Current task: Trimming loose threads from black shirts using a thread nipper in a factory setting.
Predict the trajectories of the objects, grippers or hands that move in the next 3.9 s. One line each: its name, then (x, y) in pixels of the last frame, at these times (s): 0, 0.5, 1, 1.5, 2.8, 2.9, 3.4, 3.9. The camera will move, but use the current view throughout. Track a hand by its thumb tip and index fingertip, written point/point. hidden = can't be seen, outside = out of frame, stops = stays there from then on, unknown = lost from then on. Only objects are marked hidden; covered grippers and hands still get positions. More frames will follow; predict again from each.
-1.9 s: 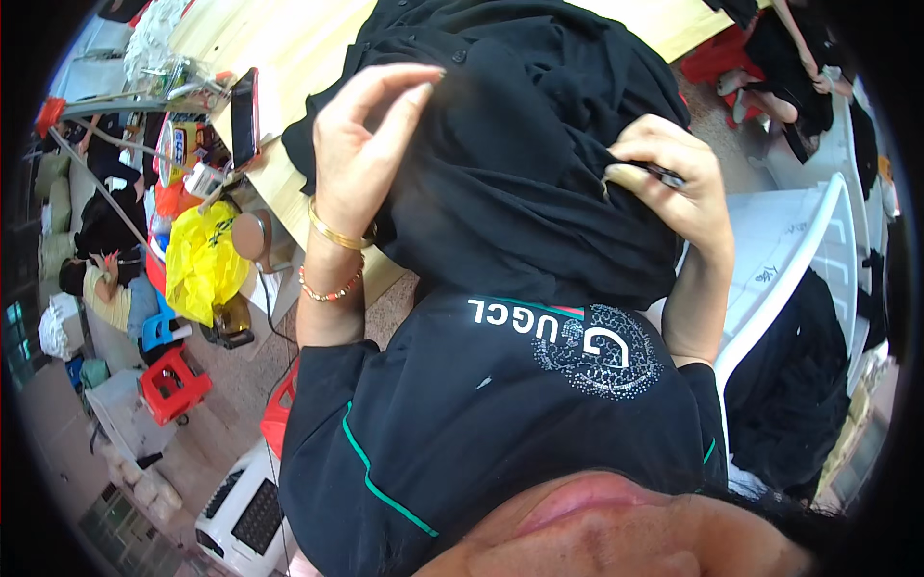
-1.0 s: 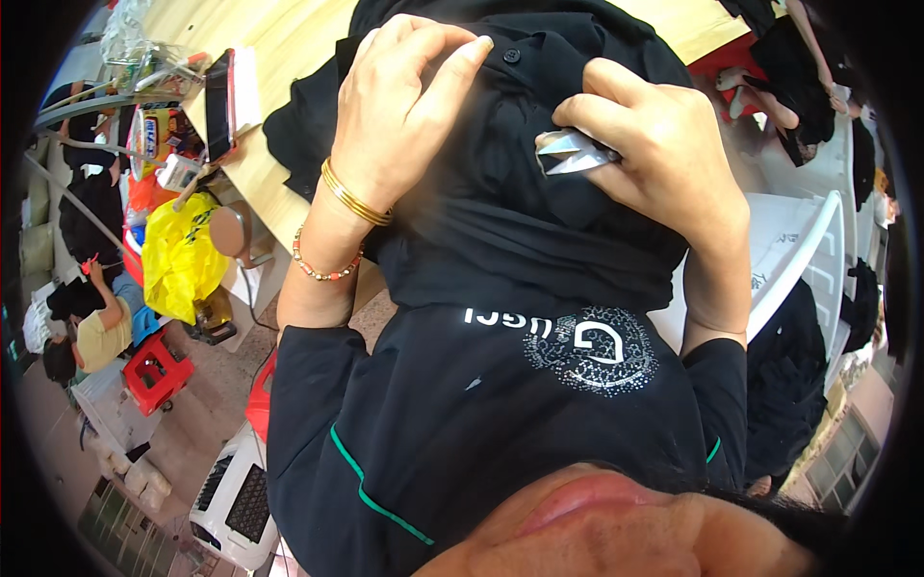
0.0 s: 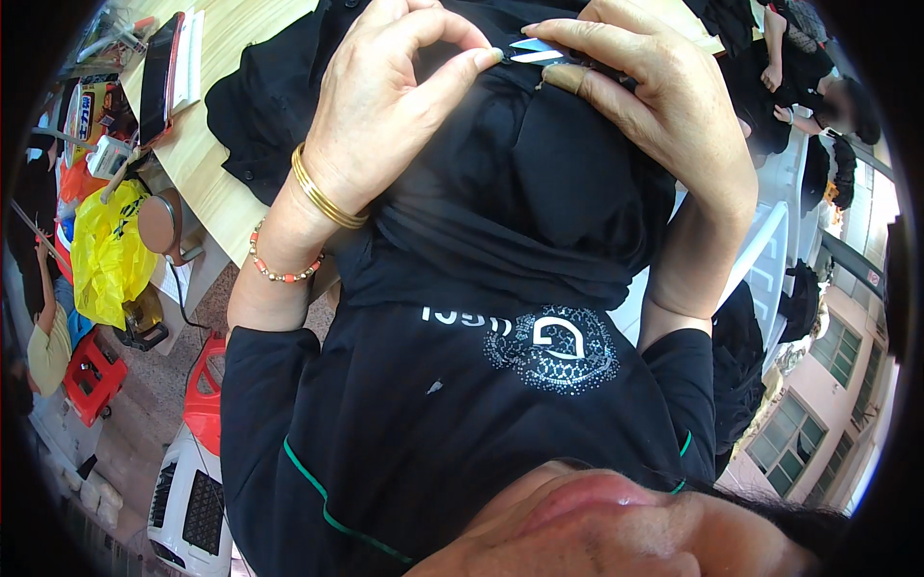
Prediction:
metal thread nipper: (556, 55) (534, 56) (548, 25) outside outside outside outside (641, 27)
black button-up shirt: (505, 151) (496, 155) (479, 139) (478, 123) (461, 115) (425, 104) (450, 117) (454, 137)
left hand: (486, 65)/(475, 48) (485, 66)/(476, 56) (410, 13)/outside outside outside outside outside (288, 3)/outside
right hand: (573, 82)/(566, 26) (549, 70)/(540, 34) (548, 42)/outside outside (466, 2)/outside (465, 3)/outside outside (588, 43)/outside

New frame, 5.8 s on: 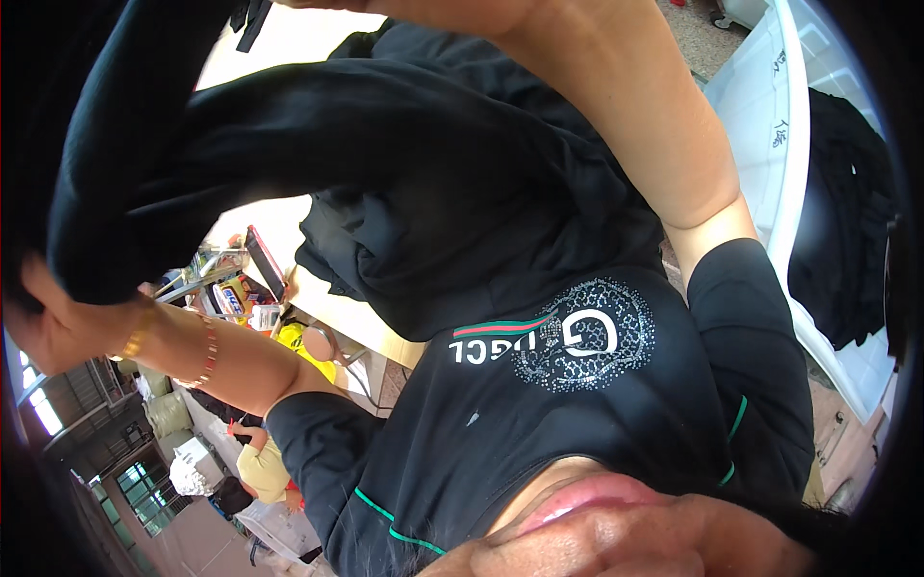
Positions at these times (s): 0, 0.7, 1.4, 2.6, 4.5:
metal thread nipper: hidden (545, 26) (580, 72) (546, 94) (575, 63)
black button-up shirt: (346, 123) (510, 153) (505, 153) (493, 193) (486, 182)

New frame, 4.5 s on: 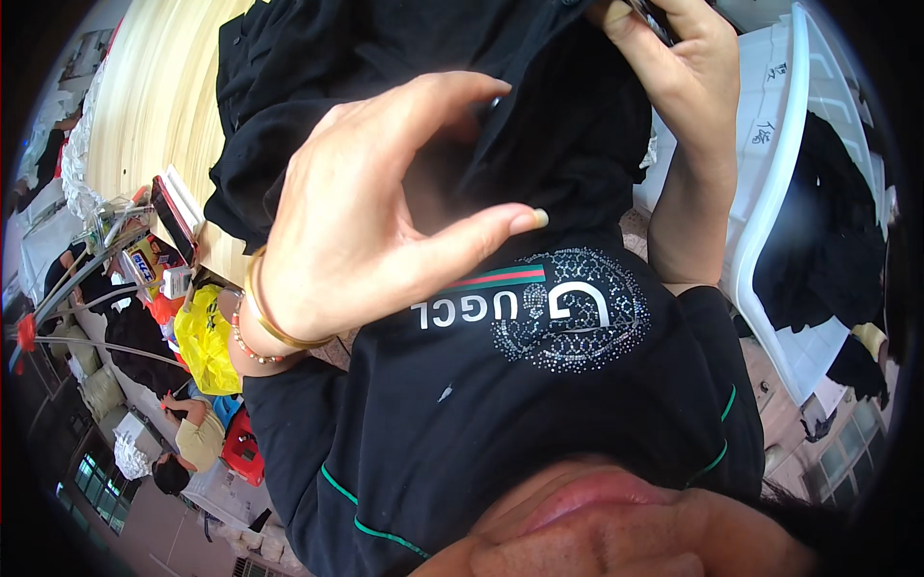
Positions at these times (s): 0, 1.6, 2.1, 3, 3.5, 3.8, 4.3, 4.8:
metal thread nipper: (650, 17) (718, 61) (748, 58) (639, 80) (579, 113) (533, 141) (445, 202) (569, 177)
black button-up shirt: (541, 123) (416, 109) outside (173, 21) stops
black button-up shirt: hidden hidden (438, 173) (453, 76) (430, 54) (311, 155) (389, 137) (408, 153)
left hand: (497, 214)/(496, 98) (256, 166)/(305, 58) unknown
right hand: (607, 8)/outside (684, 61)/(697, 16) (782, 103)/(792, 67) (598, 85)/(600, 58) unknown

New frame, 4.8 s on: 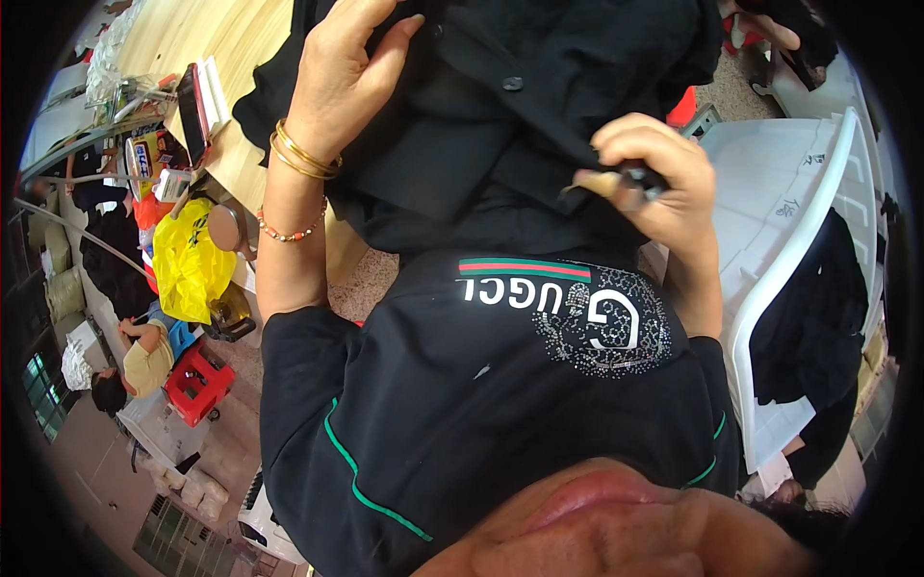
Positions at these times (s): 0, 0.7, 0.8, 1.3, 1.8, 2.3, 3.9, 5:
metal thread nipper: (638, 179) (757, 151) (774, 148) (685, 126) (654, 119) (694, 121) (594, 102) (738, 110)
black button-up shirt: (498, 101) (572, 122) (636, 165) (595, 126) (584, 134) (589, 125) (506, 116) outside
left hand: (406, 25)/outside (597, 138)/(634, 77) (625, 101)/(636, 77) (604, 70)/(615, 62) (602, 79)/(617, 65) (553, 27)/(567, 9) (475, 54)/(491, 29) (365, 0)/outside
right hand: (584, 181)/(603, 159) (658, 162)/(653, 140) (714, 135)/(695, 116) (655, 116)/(678, 69) (630, 128)/(651, 77) (655, 118)/(675, 73) (584, 123)/(582, 60) (702, 102)/(730, 62)

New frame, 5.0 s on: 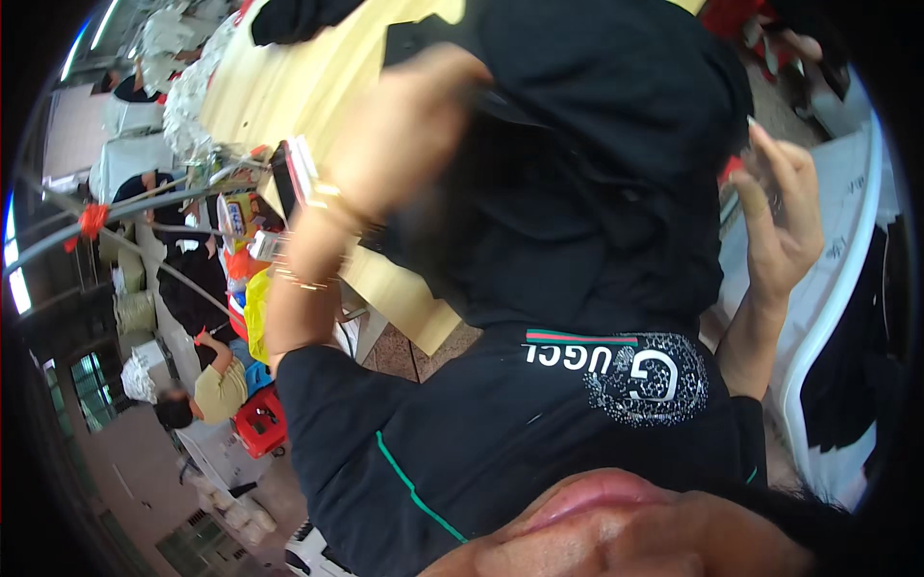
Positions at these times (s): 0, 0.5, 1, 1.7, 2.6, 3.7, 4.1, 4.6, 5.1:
metal thread nipper: (762, 176) (790, 207) (756, 199) (780, 174) (778, 193) (681, 138) (702, 312) (677, 121) (703, 123)
black button-up shirt: (577, 115) outside (341, 12) stops
black button-up shirt: hidden (579, 197) (579, 197) (602, 179) (583, 140) (550, 205) (571, 212) (569, 181) (574, 150)
right hand: (731, 174)/(750, 128) (772, 199)/(790, 174) (736, 193)/(751, 162) (775, 181)/(781, 150) (753, 199)/(756, 182) (646, 152)/(651, 107) (675, 354)/(682, 328) (640, 120)/(665, 94) (673, 120)/(679, 109)

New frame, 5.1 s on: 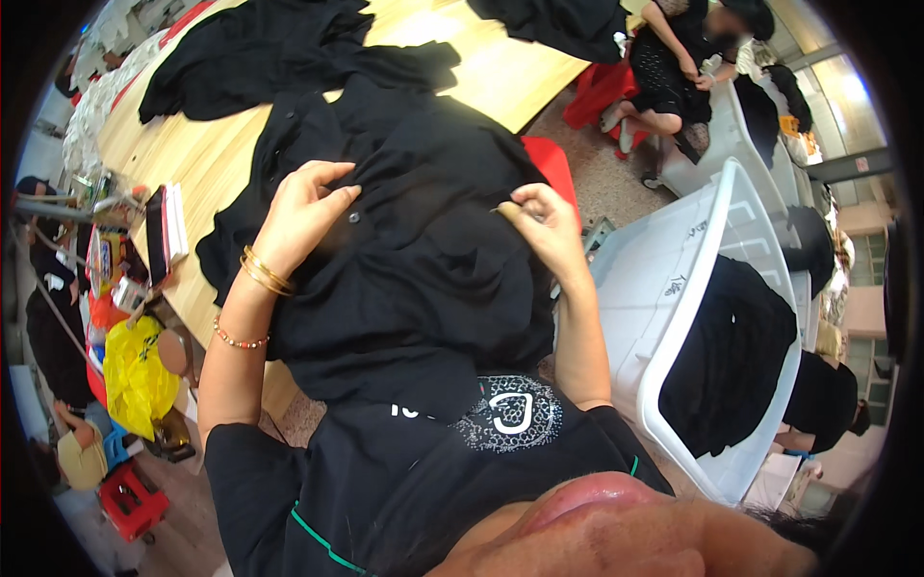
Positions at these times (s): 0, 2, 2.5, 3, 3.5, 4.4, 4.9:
metal thread nipper: (531, 211) (418, 182) (414, 187) (424, 185) (411, 188) (441, 187) (572, 201)
black button-up shirt: (411, 238) (388, 271) (386, 277) (387, 279) (388, 274) (387, 281) (430, 265)
left hand: (353, 191)/(350, 172) (357, 202)/(351, 190) (357, 203)/(357, 189) (351, 197)/(352, 187) (353, 198)/(354, 188) (358, 210)/(357, 193) (376, 225)/(388, 187)
right hand: (504, 210)/(511, 200) (412, 195)/(398, 157) (416, 203)/(397, 160) (427, 207)/(402, 170) (420, 202)/(394, 165) (420, 207)/(405, 165) (537, 215)/(540, 187)

